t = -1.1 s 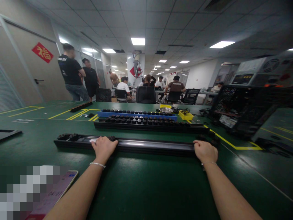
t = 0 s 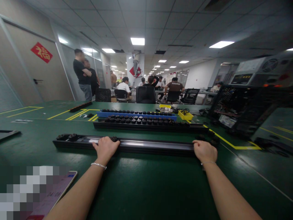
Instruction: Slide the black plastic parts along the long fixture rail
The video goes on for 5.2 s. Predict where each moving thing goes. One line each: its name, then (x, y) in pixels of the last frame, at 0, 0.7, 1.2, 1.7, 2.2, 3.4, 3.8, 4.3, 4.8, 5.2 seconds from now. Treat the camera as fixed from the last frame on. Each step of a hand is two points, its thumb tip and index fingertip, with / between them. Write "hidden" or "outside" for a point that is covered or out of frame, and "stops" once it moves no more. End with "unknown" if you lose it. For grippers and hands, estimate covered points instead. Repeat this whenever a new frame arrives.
black plastic part: (114, 139) (116, 139) (116, 140) (118, 140) (119, 140) (122, 140) (123, 140) (124, 141) (126, 141) (128, 141)
left hand: (118, 141)/(110, 141) (119, 141)/(112, 141) (120, 141)/(113, 141) (122, 140)/(114, 142) (124, 140)/(116, 142) (127, 141)/(119, 142) (127, 142)/(120, 143) (128, 142)/(121, 143) (129, 142)/(122, 144) (129, 143)/(123, 144)

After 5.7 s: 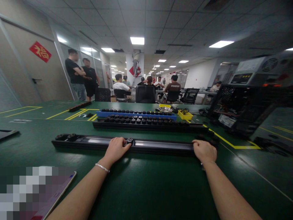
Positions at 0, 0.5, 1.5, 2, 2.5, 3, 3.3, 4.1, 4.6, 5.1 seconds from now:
black plastic part: (130, 142) (132, 142) (134, 142) (136, 142) (137, 142) (139, 142) (140, 142) (145, 142) stops
left hand: (130, 144)/(125, 145) (131, 145)/(127, 146) (131, 147)/(130, 146) (132, 147)/(133, 146) (132, 147)/(134, 145) (132, 148)/(135, 146) (133, 149)/(136, 145) (136, 156)/(141, 145) (136, 158)/(141, 145) (137, 159)/(142, 145)
right hand: (197, 143)/(192, 142) (197, 143)/(192, 143) (197, 143)/(192, 143) (197, 143)/(192, 142) (196, 143)/(192, 142) (196, 143)/(192, 143) (196, 143)/(192, 142) (196, 143)/(192, 142) (188, 139)/(185, 140) (148, 143)/(151, 137)

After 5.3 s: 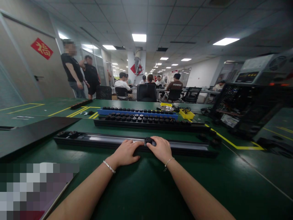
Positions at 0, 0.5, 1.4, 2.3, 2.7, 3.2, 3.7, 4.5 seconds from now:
black plastic part: (148, 141) (150, 141) (153, 142) (157, 142) (160, 142) (163, 142) (165, 142) (168, 142)
right hand: (148, 143)/(150, 139) (148, 142)/(150, 139) (152, 142)/(153, 140) (156, 142)/(159, 142) (158, 142)/(161, 143) (163, 142)/(165, 142) (164, 142)/(166, 142) (167, 142)/(169, 142)

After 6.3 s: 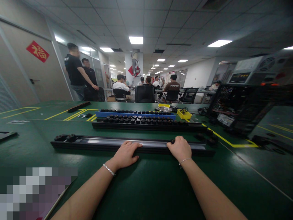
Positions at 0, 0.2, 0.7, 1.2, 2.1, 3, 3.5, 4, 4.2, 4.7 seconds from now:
black plastic part: (173, 142) (173, 142) (176, 142) (177, 143) (182, 143) (190, 143) (193, 144) (197, 144) (198, 144) (201, 144)
right hand: (171, 142)/(174, 142) (171, 142)/(174, 142) (173, 142)/(176, 143) (174, 144)/(177, 146) (179, 143)/(182, 146) (185, 143)/(189, 144) (190, 143)/(194, 144) (193, 143)/(197, 143) (194, 143)/(198, 144) (196, 143)/(199, 144)

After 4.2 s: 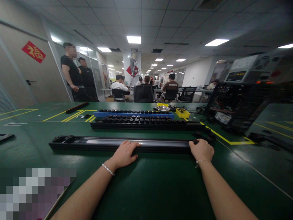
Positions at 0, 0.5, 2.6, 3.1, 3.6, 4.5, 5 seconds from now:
black plastic part: (196, 142) (199, 142) (222, 145) (222, 141) (218, 148) stops
left hand: (136, 156)/(141, 146) (136, 156)/(141, 146) (136, 156)/(140, 146) (136, 155)/(141, 145) (136, 156)/(139, 146) (135, 156)/(139, 146) (133, 148)/(134, 143)
right hand: (192, 141)/(196, 142) (194, 142)/(197, 142) (215, 145)/(218, 145) (216, 137)/(220, 133) (173, 141)/(171, 140) stops

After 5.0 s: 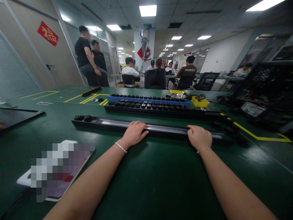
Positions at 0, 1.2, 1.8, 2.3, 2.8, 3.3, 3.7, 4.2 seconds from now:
black plastic part: (87, 118) (88, 118) (93, 119) (95, 119) (98, 119) (100, 120) (102, 120) (105, 120)
left hand: (147, 131)/(148, 127) (94, 118)/(88, 118) (98, 119)/(90, 119) (101, 119)/(95, 121) (103, 120)/(98, 123) (105, 120)/(101, 124) (107, 120)/(103, 124) (109, 120)/(105, 123)

